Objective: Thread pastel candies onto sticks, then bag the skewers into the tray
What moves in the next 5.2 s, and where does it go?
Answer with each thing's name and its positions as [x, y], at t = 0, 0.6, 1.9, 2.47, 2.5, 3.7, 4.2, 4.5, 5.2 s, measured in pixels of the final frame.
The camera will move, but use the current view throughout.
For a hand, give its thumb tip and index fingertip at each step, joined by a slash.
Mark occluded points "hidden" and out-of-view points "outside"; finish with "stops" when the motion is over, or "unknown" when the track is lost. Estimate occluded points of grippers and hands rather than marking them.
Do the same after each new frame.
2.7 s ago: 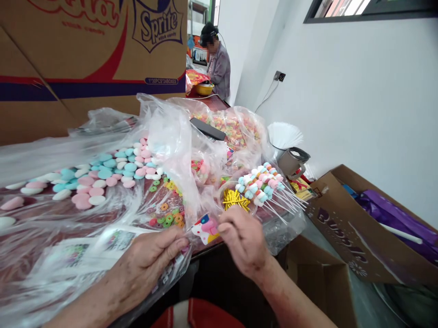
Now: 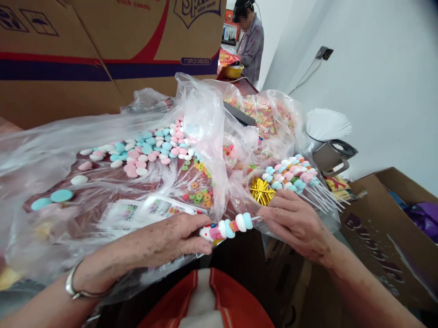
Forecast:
clear printed candy wrapper: [204, 237] [196, 262] [197, 273] [194, 272] [194, 273] [176, 288] [173, 287] [212, 247] [194, 252]
white and blue candy skewer: [224, 229] [220, 247] [200, 266] [196, 270] [196, 270] [179, 283] [179, 281] [214, 245] [197, 248]
left hand: [213, 244]/[206, 246] [225, 268]/[213, 256] [222, 293]/[215, 269] [216, 226]/[212, 250] [215, 226]/[211, 250] [207, 250]/[215, 268] [214, 250]/[204, 265] [210, 253]/[211, 261] [211, 228]/[203, 244]
right hand: [268, 215]/[260, 219] [260, 223]/[264, 233] [230, 248]/[236, 251] [222, 224]/[208, 204] [220, 227]/[206, 205] [213, 239]/[205, 250] [219, 253]/[203, 241] [216, 245]/[223, 260] [265, 187]/[264, 190]

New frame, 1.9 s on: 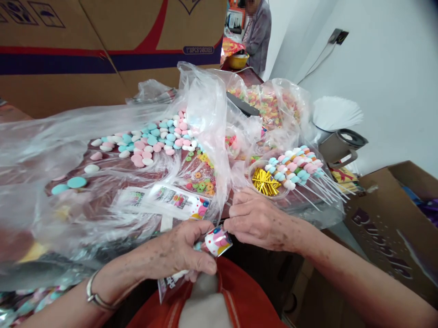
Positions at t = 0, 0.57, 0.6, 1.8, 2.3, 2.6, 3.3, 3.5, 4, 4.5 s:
clear printed candy wrapper: [198, 252] [195, 250] [195, 251] [178, 263] [176, 262] [213, 230] [196, 232] [194, 232] [199, 228] [207, 224]
white and blue candy skewer: [202, 246] [198, 249] [197, 249] [182, 258] [181, 257] [215, 229] [198, 229] [197, 228] [200, 224] [207, 221]
gold twist tie: hidden hidden hidden hidden hidden hidden hidden hidden [260, 163] [220, 194]
left hand: [221, 270]/[216, 250] [217, 210]/[213, 233] [216, 210]/[212, 233] [207, 231]/[215, 248] [214, 231]/[205, 245] [211, 235]/[212, 242] [212, 211]/[205, 227] [212, 211]/[202, 223] [216, 204]/[210, 211] [222, 196]/[216, 199]
right hand: [230, 231]/[236, 235] [222, 208]/[209, 190] [220, 210]/[208, 191] [214, 222]/[206, 231] [219, 235]/[204, 224] [216, 229]/[223, 242] [268, 178]/[266, 181] [269, 177]/[266, 178] [266, 168]/[258, 169] [223, 194]/[223, 206]

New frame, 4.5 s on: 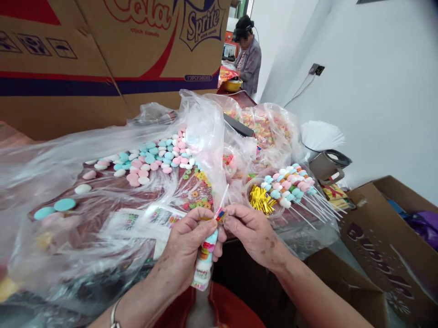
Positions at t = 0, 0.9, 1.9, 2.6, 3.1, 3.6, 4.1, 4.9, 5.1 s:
clear printed candy wrapper: [207, 251] [181, 283] [201, 212] [165, 201] hidden hidden hidden hidden hidden
white and blue candy skewer: [207, 248] [185, 281] [200, 207] [165, 199] hidden hidden hidden hidden hidden
gold twist tie: [220, 218] hidden hidden [158, 245] hidden hidden hidden hidden hidden
clear printed candy wrapper: [164, 218] [164, 218] [164, 218] [164, 218] [164, 218] [164, 218] [185, 231] [182, 241] [180, 252]
left hand: [222, 221]/[215, 223] [213, 282]/[216, 286] [212, 236]/[216, 235] [174, 211]/[175, 208] unknown
right hand: [223, 218]/[223, 231] [213, 275]/[212, 273] [216, 198]/[213, 210] [171, 246]/[169, 265] [190, 233]/[183, 242] [209, 222]/[202, 225] [216, 225]/[208, 227] [212, 220]/[209, 229] [214, 221]/[209, 227]

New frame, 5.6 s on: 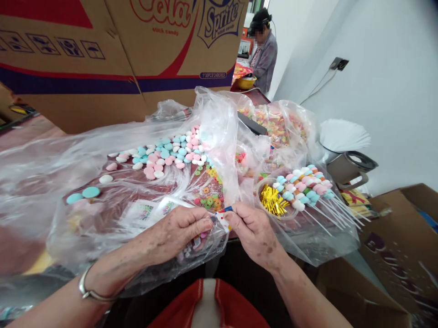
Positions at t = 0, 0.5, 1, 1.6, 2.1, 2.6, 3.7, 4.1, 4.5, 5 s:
clear printed candy wrapper: [200, 239] [214, 218] [221, 218] [201, 224] [204, 225] [207, 245] [199, 267] [206, 279] [202, 272] [201, 261]
pink and white candy skewer: hidden hidden hidden [264, 207] [252, 219] [237, 232] [220, 252] [208, 275] [205, 268] [202, 259]
left hand: [215, 222]/[203, 240] [211, 218]/[204, 234] [214, 220]/[212, 231] [202, 217]/[203, 233] [207, 220]/[204, 239] [218, 256]/[213, 257] [236, 280]/[223, 261] [246, 255]/[234, 266] [230, 222]/[221, 243] [224, 217]/[216, 230]
right hand: [227, 214]/[238, 230] [256, 205]/[253, 210] [339, 200]/[336, 198] [314, 219]/[302, 214] [307, 222]/[294, 217] [286, 220]/[277, 223] [262, 236]/[262, 246] [242, 246]/[246, 251] [239, 224]/[229, 204] [215, 232]/[219, 235]

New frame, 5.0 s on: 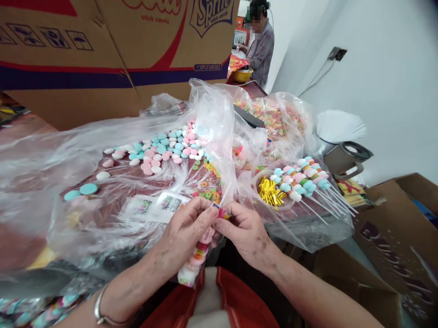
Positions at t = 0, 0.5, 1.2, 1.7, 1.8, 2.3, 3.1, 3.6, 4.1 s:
clear printed candy wrapper: [200, 251] [191, 272] [192, 265] [227, 228] [224, 230] [206, 242] [215, 234] [208, 231] [188, 255]
pink and white candy skewer: [201, 249] [193, 268] [194, 262] [230, 227] [226, 229] [208, 240] [215, 234] [208, 229] [191, 255]
gold twist tie: hidden hidden hidden hidden hidden hidden [220, 206] [212, 199] hidden
left hand: [221, 208]/[214, 222] [217, 236]/[219, 249] [222, 234]/[212, 255] [221, 235]/[227, 245] unknown
right hand: [213, 223]/[217, 226] [220, 232]/[213, 237] [227, 244]/[211, 230] [239, 223]/[242, 231] [262, 195]/[254, 195] [274, 183]/[267, 183] [232, 209]/[231, 218] [224, 214]/[223, 217] [219, 259]/[221, 250]

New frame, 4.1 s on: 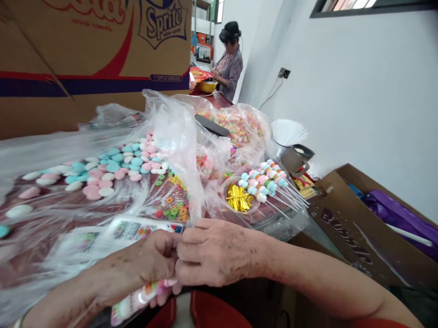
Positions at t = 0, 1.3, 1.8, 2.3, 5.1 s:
clear printed candy wrapper: [142, 295] [108, 226] hidden hidden hidden
pink and white candy skewer: [146, 293] [108, 224] hidden hidden hidden
clear printed candy wrapper: [142, 231] [142, 231] [142, 231] [142, 231] [171, 247]
left hand: [183, 273]/[181, 261] [116, 238]/[111, 225] unknown
right hand: [180, 289]/[185, 276] [112, 272]/[116, 287] [176, 234]/[179, 240] [180, 247]/[180, 248] [286, 193]/[285, 193]

